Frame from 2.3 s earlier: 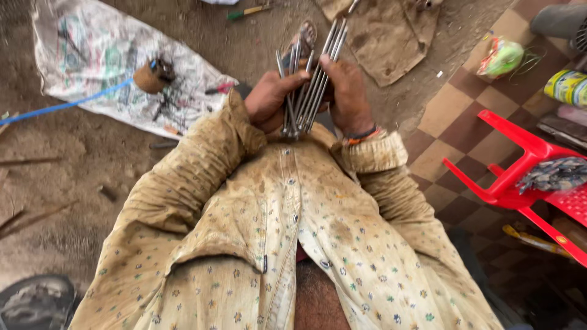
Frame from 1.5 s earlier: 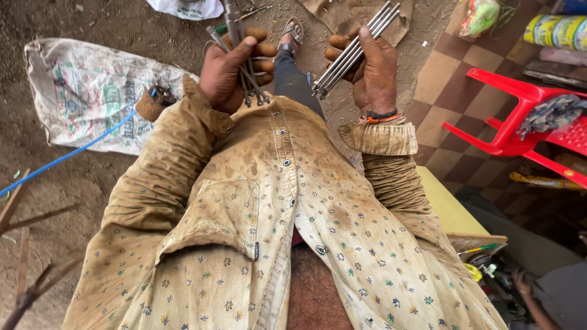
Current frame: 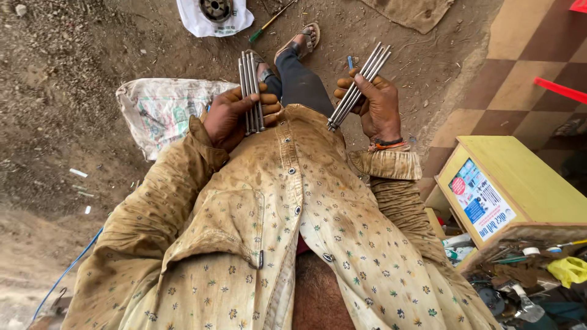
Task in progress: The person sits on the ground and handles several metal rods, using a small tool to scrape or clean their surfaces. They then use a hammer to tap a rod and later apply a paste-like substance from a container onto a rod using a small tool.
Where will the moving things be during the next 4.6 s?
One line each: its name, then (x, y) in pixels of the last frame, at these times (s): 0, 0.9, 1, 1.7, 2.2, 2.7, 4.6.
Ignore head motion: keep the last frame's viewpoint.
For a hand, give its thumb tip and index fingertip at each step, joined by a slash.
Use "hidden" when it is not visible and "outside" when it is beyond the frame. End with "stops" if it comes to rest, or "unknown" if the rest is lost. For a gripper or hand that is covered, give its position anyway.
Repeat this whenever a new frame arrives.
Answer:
bunch of long shiny steel bolts: (250, 92) (300, 10) outside outside outside outside outside
bunch of long shiny steel bolts: (359, 86) (404, 74) (403, 57) outside outside outside outside
left hand: (254, 95)/(265, 89) (311, 12)/(320, 7) outside outside outside outside outside
right hand: (360, 76)/(353, 73) (410, 65)/(403, 60) (409, 49)/(403, 43) outside outside (267, 1)/(270, 1) outside/(272, 5)

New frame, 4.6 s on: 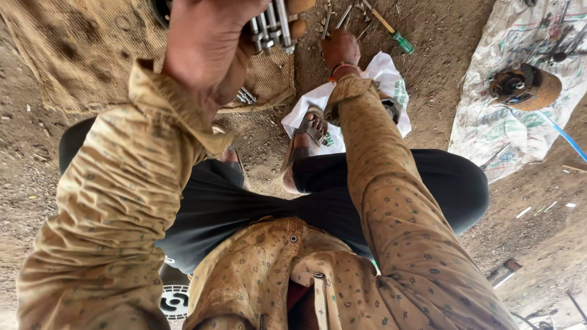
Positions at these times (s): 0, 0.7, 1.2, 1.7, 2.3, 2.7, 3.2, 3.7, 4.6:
bunch of long shiny steel bolts: (273, 20) outside outside outside outside outside outside outside outside
single dull metal rod: hidden hidden (291, 54) outside outside outside outside outside outside
right hand: (319, 35)/(328, 35) (338, 29)/(337, 38) (290, 58)/(289, 65) outside (356, 30)/(352, 27) (335, 21)/(336, 25) (324, 21)/(328, 23) (308, 36)/(325, 1) (307, 34)/(322, 24)

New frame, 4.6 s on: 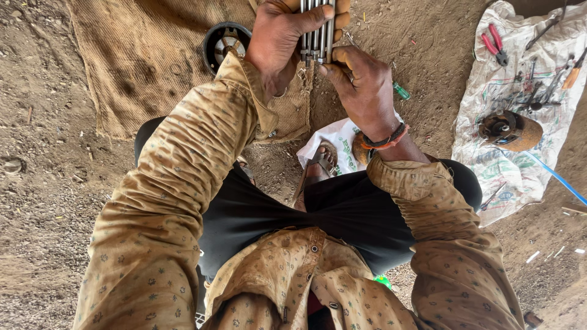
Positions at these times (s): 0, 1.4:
left hand: (326, 7)/outside (331, 23)/(336, 10)
right hand: (321, 69)/(331, 62) (366, 22)/(363, 11)

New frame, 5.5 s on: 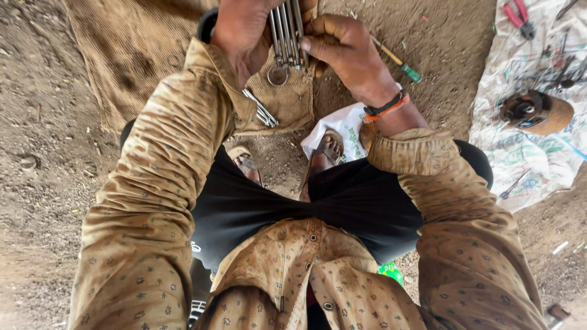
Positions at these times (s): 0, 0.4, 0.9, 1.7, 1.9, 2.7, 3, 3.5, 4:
single dull metal rod: (300, 29) outside hidden hidden hidden hidden hidden outside outside
right hand: (303, 41)/(303, 40) (321, 17)/(322, 25) (310, 24)/(311, 7) unknown

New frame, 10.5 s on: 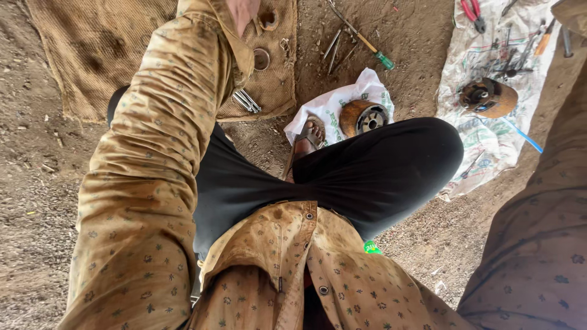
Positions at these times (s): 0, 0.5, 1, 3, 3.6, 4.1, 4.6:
bunch of long shiny steel bolts: (245, 100) (245, 100) (245, 100) (259, 53) (296, 44) (274, 42) (295, 37)

